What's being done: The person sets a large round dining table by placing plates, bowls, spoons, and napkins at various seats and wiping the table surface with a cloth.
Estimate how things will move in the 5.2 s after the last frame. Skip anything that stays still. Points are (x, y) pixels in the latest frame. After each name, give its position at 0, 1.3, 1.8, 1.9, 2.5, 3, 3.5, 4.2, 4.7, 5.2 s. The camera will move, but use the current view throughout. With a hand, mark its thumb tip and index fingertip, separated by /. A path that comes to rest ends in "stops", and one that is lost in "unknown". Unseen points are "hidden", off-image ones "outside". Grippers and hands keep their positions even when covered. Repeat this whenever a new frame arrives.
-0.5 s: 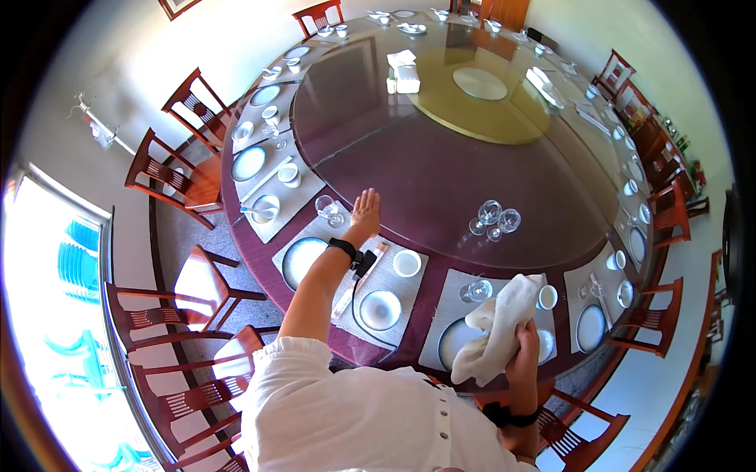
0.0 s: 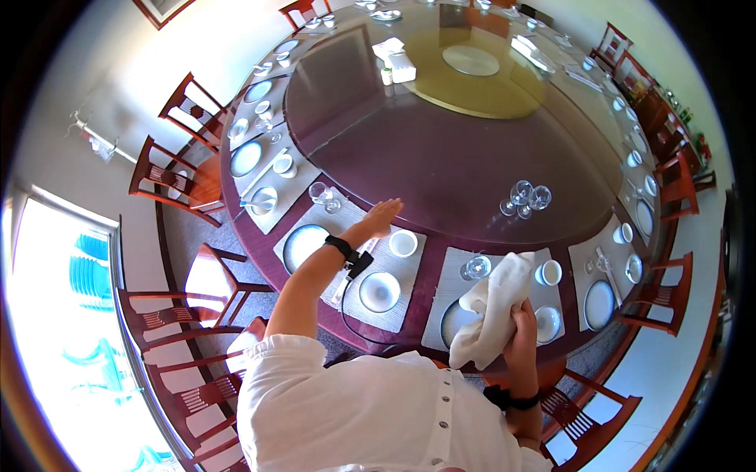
white wiping cloth: (494, 307) (552, 205) (484, 184) (492, 185) (501, 182) (444, 181) (500, 189) (459, 190) (460, 197) (445, 201)
large round glass turntable: (449, 124) (470, 126) (464, 132) (458, 130) (454, 133) (454, 134) (451, 136) (453, 137) stops
left hand: (383, 224)/(398, 201) (373, 223)/(388, 199) (375, 223)/(384, 196) (375, 226)/(378, 196) (365, 222)/(375, 193) (377, 226)/(394, 199) (375, 225)/(393, 200) (374, 230)/(387, 201) (408, 210)/(408, 185) (422, 205)/(423, 195)
right hand: (516, 306)/(508, 287) (545, 204)/(552, 189) (479, 200)/(474, 179) (488, 202)/(485, 179) (495, 193)/(497, 172) (447, 196)/(437, 180) (501, 205)/(498, 184) (454, 206)/(453, 185) (471, 214)/(456, 198) (463, 215)/(443, 206)

